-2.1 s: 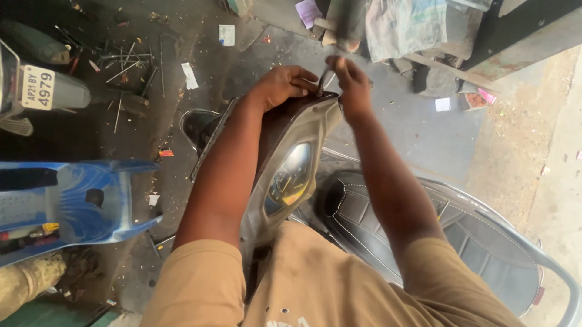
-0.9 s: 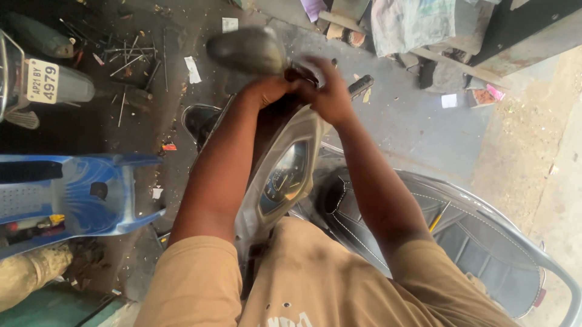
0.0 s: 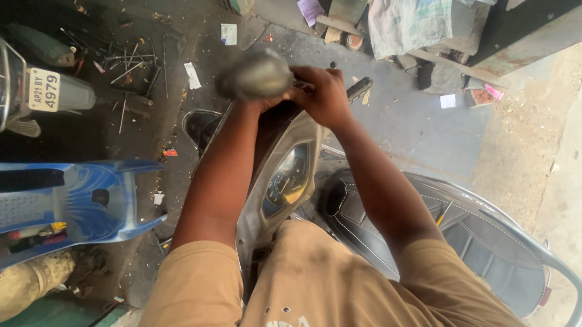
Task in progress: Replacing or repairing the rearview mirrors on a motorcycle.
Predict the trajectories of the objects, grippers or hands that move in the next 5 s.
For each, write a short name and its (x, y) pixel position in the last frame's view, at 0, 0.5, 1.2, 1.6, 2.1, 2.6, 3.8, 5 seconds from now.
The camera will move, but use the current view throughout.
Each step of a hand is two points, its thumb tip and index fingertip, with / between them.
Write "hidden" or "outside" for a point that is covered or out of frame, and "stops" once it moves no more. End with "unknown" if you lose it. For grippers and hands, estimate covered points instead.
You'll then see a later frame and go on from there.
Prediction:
black oval rearview mirror: (257, 74) (357, 26) (363, 20) (369, 18) (368, 15) (369, 18) (323, 5) (342, 14)
left hand: (303, 87)/(310, 75) (312, 66)/(315, 41) (365, 44)/(351, 6) (365, 47)/(354, 7) (364, 48)/(354, 7) (361, 50)/(356, 11) unknown
right hand: (284, 93)/(290, 66) (314, 97)/(320, 85) (317, 91)/(313, 85) (313, 93)/(309, 87) (320, 92)/(313, 86) (311, 93)/(308, 85) (280, 81)/(280, 56) (402, 180)/(397, 176)

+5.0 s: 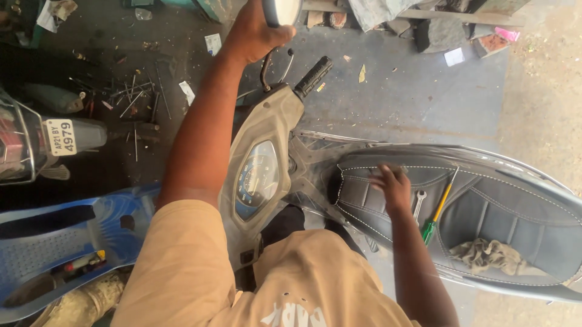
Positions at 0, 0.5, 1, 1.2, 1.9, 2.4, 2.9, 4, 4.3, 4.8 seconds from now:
black oval rearview mirror: (284, 12) outside outside outside outside (296, 0) (292, 3) (296, 5) (289, 4) (296, 3)
steel open-end wrench: hidden hidden hidden hidden hidden (276, 73) (265, 82) (270, 78) stops
left hand: (291, 31)/(279, 5) (295, 38)/outside (292, 37)/outside (294, 35)/outside (299, 27)/outside (302, 25)/outside (301, 25)/outside (302, 31)/outside (296, 26)/outside (299, 29)/outside
right hand: (386, 167)/(383, 165) outside outside outside (333, 102)/(341, 52) (297, 101)/(283, 79) (275, 108)/(274, 88) (281, 86)/(288, 83) stops

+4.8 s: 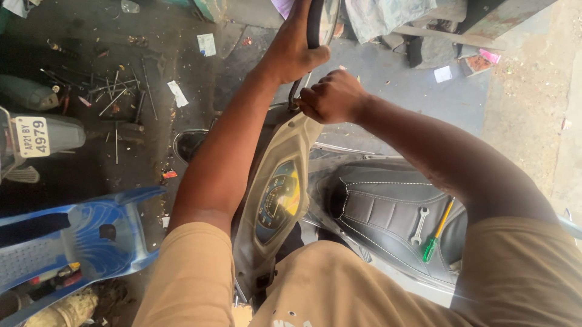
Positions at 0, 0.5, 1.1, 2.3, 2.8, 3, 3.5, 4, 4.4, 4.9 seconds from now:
yellow screwdriver with green handle: (441, 225) (441, 225) (441, 225) (441, 225) (510, 227) (511, 241) outside (423, 322) (419, 315) outside
steel open-end wrench: (298, 105) (296, 107) (294, 110) (427, 205) (431, 194) (449, 199) (386, 246) hidden hidden hidden
steel open-end wrench: (419, 226) (419, 226) (419, 226) (419, 226) (469, 211) (480, 222) (416, 315) (404, 313) (401, 307) hidden
crumpled beige rag: (505, 259) (505, 259) (505, 259) (505, 259) (505, 259) (505, 259) (505, 259) (488, 241) (444, 226) outside
right hand: (300, 105)/(312, 102) (298, 105)/(309, 102) (298, 111)/(310, 105) (420, 203)/(432, 209) (427, 198)/(438, 198) (445, 203)/(457, 198) (395, 256)/(396, 244) (456, 232)/(462, 228) (442, 218)/(440, 207) (338, 310)/(322, 301)

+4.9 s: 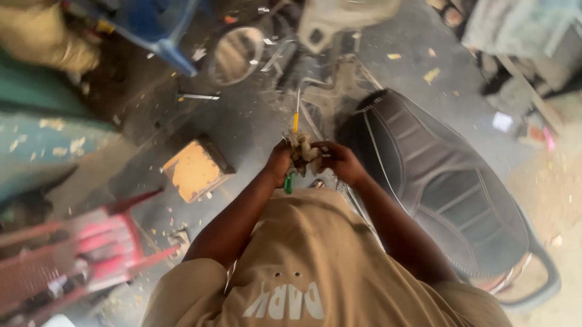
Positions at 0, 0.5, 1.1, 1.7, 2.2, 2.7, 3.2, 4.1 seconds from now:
yellow screwdriver with green handle: (295, 136) (212, 132) (146, 181) hidden hidden hidden outside (254, 16)
crumpled beige rag: (306, 153) (217, 139) (150, 156) hidden hidden hidden outside outside
T-handle socket wrench: (197, 96) (197, 96) (197, 96) (220, 77) (243, 57) hidden hidden hidden
left hand: (298, 139)/(307, 138) (225, 130)/(231, 133) (156, 168)/(160, 169) unknown
right hand: (320, 160)/(315, 143) (238, 141)/(235, 133) (237, 118)/(241, 121) (220, 85)/(221, 85) (244, 73)/(247, 76) outside outside outside

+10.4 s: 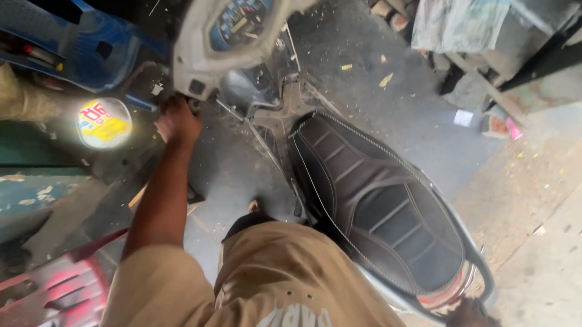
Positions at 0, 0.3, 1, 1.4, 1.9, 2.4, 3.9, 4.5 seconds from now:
crumpled beige rag: hidden hidden (421, 263) (384, 227) (409, 77) (358, 73) (279, 123) (291, 114)
dark scooter with stitched seat: (305, 136) (298, 135) (317, 128) (310, 115) (272, 99) (280, 102) (294, 82) (294, 82)
left hand: (197, 111)/(181, 102) (200, 113)/(182, 99) (222, 110)/(212, 99) (209, 106)/(201, 98) (184, 109)/(179, 102) (208, 127)/(191, 122) (256, 108)/(265, 109) (289, 99)/(287, 95)

